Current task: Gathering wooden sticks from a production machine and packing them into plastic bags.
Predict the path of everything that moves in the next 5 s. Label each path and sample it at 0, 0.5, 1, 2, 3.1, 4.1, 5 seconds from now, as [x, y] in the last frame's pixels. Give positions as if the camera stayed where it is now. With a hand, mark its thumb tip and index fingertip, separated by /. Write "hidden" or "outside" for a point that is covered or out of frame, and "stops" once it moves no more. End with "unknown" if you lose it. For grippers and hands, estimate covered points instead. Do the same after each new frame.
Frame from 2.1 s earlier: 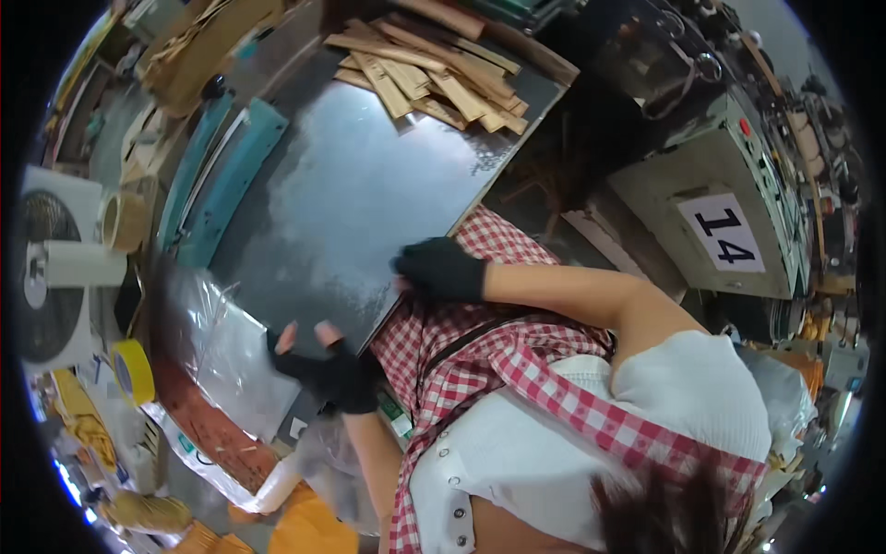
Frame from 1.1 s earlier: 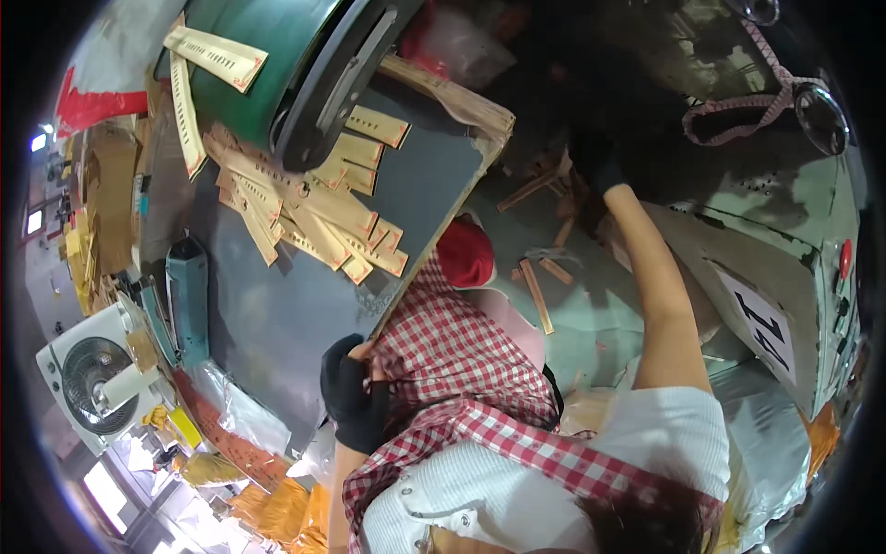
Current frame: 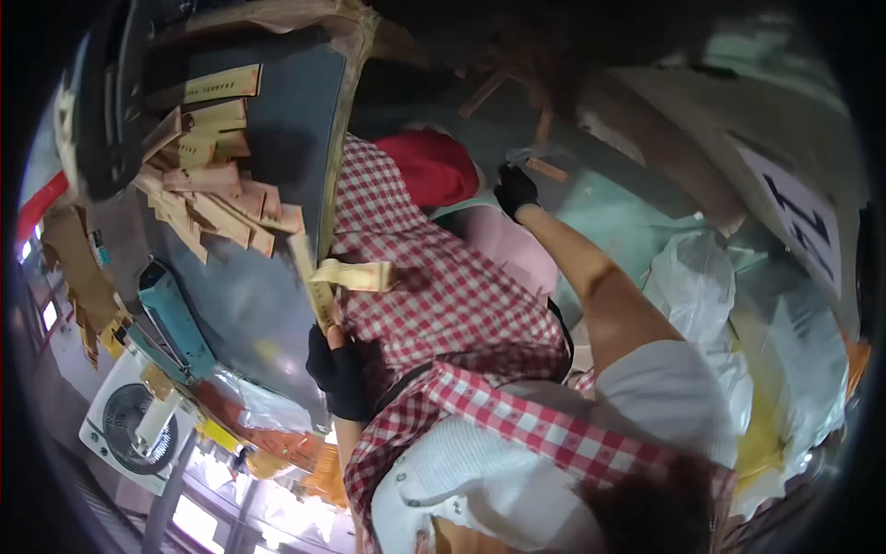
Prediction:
small bunch of crumpled stick sleeves: [324, 280] [344, 285] [360, 252] [260, 371] [289, 395] [279, 328] hidden
single paper-wrapped stick: hidden hidden [460, 194] [226, 295] [232, 379] hidden hidden
left hand: [326, 328]/[336, 324] [346, 325]/[335, 315] [438, 320]/[408, 292] [299, 397]/[307, 388] [339, 386]/[336, 369] [339, 369]/[310, 340] [297, 376]/[291, 367]
right hand: [496, 184]/[500, 165] [514, 169]/[517, 162] [478, 160]/[494, 116] [224, 397]/[215, 370] [237, 433]/[242, 415] unknown

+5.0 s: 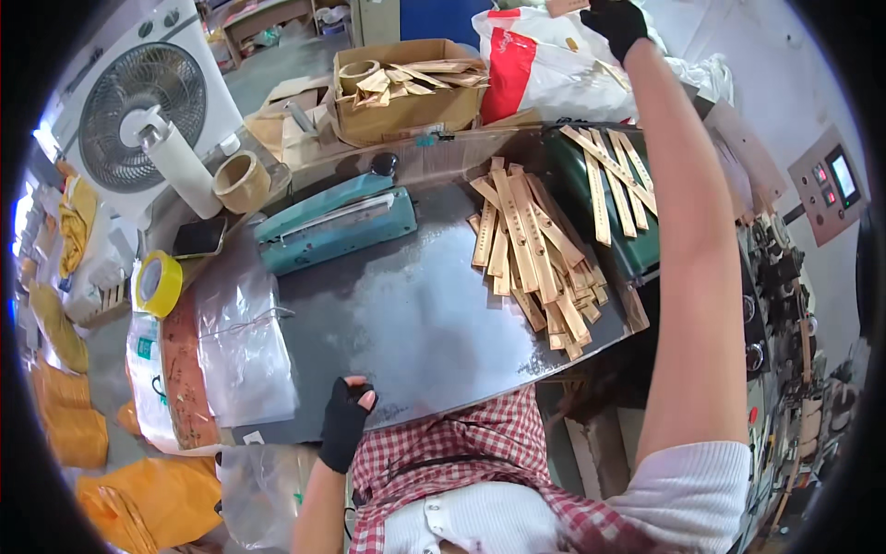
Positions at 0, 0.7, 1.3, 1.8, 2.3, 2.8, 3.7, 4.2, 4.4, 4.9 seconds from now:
large bundle of paper-wrapped wooden sticks: [537, 252] [520, 261] [449, 355] [417, 362] [412, 322] [435, 297] [436, 431] [420, 427] [439, 421] [410, 383]
small clear plastic bag: hidden hidden hidden hidden hidden hidden hidden [301, 334] [344, 333] [366, 314]
left hand: [368, 396]/[361, 384] [503, 223]/[455, 216] [443, 333]/[437, 321] [417, 346]/[402, 311] [433, 365]/[364, 262] [451, 353]/[377, 220] [405, 399]/[426, 365] [289, 346]/[279, 339] [398, 384]/[398, 369] [372, 366]/[369, 367]
right hand: [580, 29]/[588, 8] [517, 196]/[536, 196] [475, 345]/[479, 325] [422, 370]/[415, 320] [426, 385]/[439, 254] [424, 338]/[448, 231] [411, 393]/[373, 359] [373, 379]/[359, 367] [383, 345]/[376, 316] [413, 369]/[409, 363]

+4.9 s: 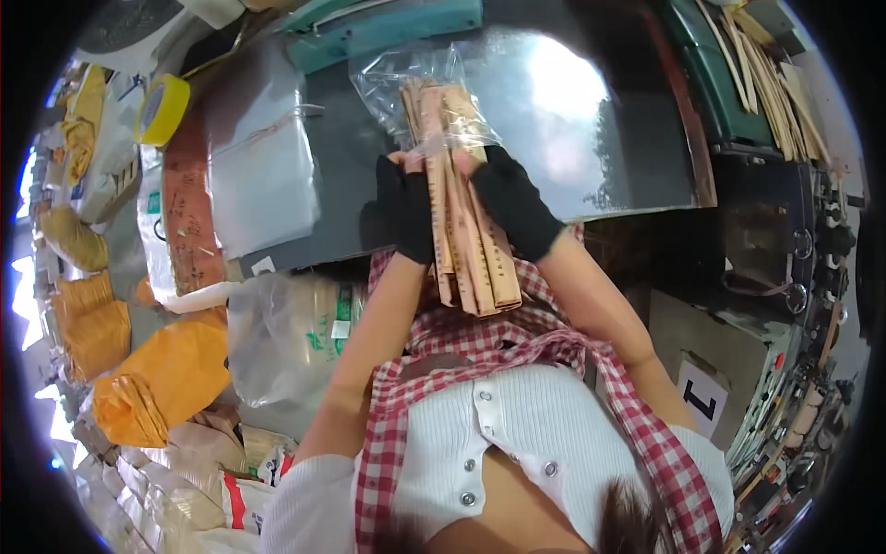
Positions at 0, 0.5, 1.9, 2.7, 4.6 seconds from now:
large bundle of paper-wrapped wooden sticks: [460, 197] [442, 245] [404, 225] [393, 97] [340, 355]
small clear plastic bag: [422, 104] [440, 235] [370, 224] [391, 94] [340, 355]
teal heat sealer arm: [339, 8] [339, 8] [339, 8] outside outside
large translucent plastic sack: [293, 339] [293, 339] [293, 339] [293, 339] [329, 362]
left hand: [420, 167]/[416, 170] [422, 321]/[418, 314] [349, 256]/[321, 160] [388, 57]/[400, 45] [276, 406]/[276, 406]
right hand: [473, 172]/[466, 169] [499, 297]/[505, 291] [446, 213]/[438, 198] outside [352, 343]/[350, 319]

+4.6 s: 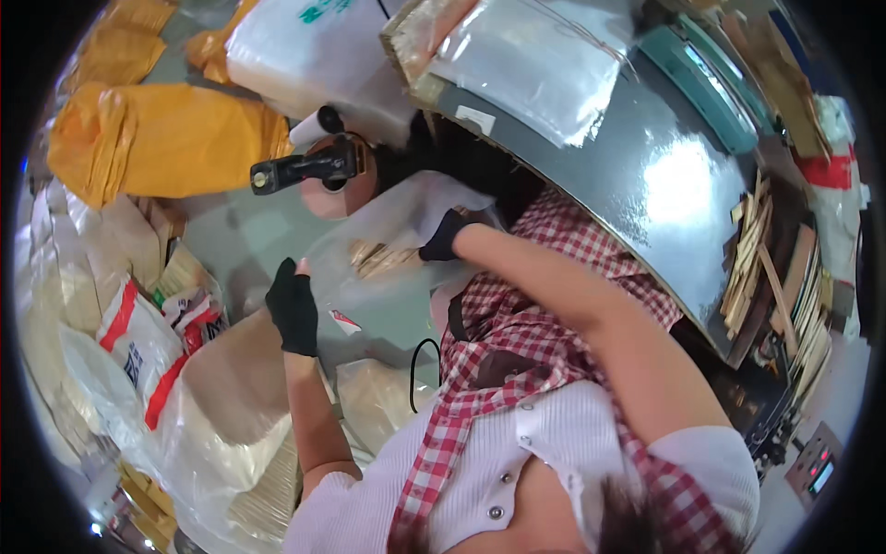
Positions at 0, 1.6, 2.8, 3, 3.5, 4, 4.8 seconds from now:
large translucent plastic sack: [381, 256] [743, 304] stops
handful of printed stick sleeves: hidden hidden [599, 314] [591, 320] [567, 343] [711, 345] [714, 89]
left hand: [300, 262]/[291, 260] [474, 24]/[462, 20] [653, 287]/[690, 260] [652, 288]/[688, 264] [656, 296]/[689, 269] [695, 373]/[693, 359] [726, 58]/[729, 69]
right hand: [416, 256]/[424, 231] [610, 86]/[613, 81] [590, 297]/[593, 304] [585, 324]/[587, 334] [576, 335]/[575, 333] [675, 379]/[680, 368] [769, 300]/[756, 296]

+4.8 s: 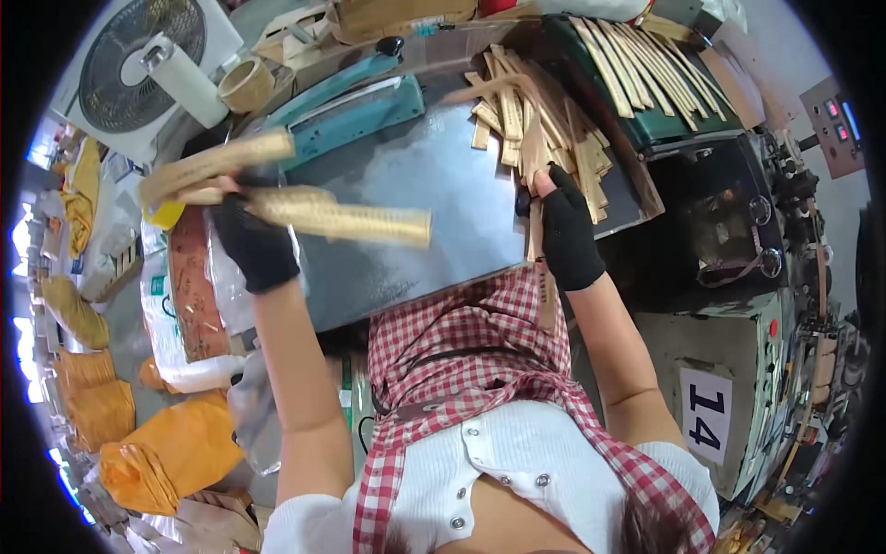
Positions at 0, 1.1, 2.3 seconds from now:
handful of printed stick sleeves: [263, 194] [431, 248] [444, 263]
left hand: [234, 180]/[255, 163] [425, 253]/[431, 244] [449, 308]/[446, 288]
right hand: [534, 176]/[522, 191] [442, 292]/[431, 275] [467, 192]/[453, 205]

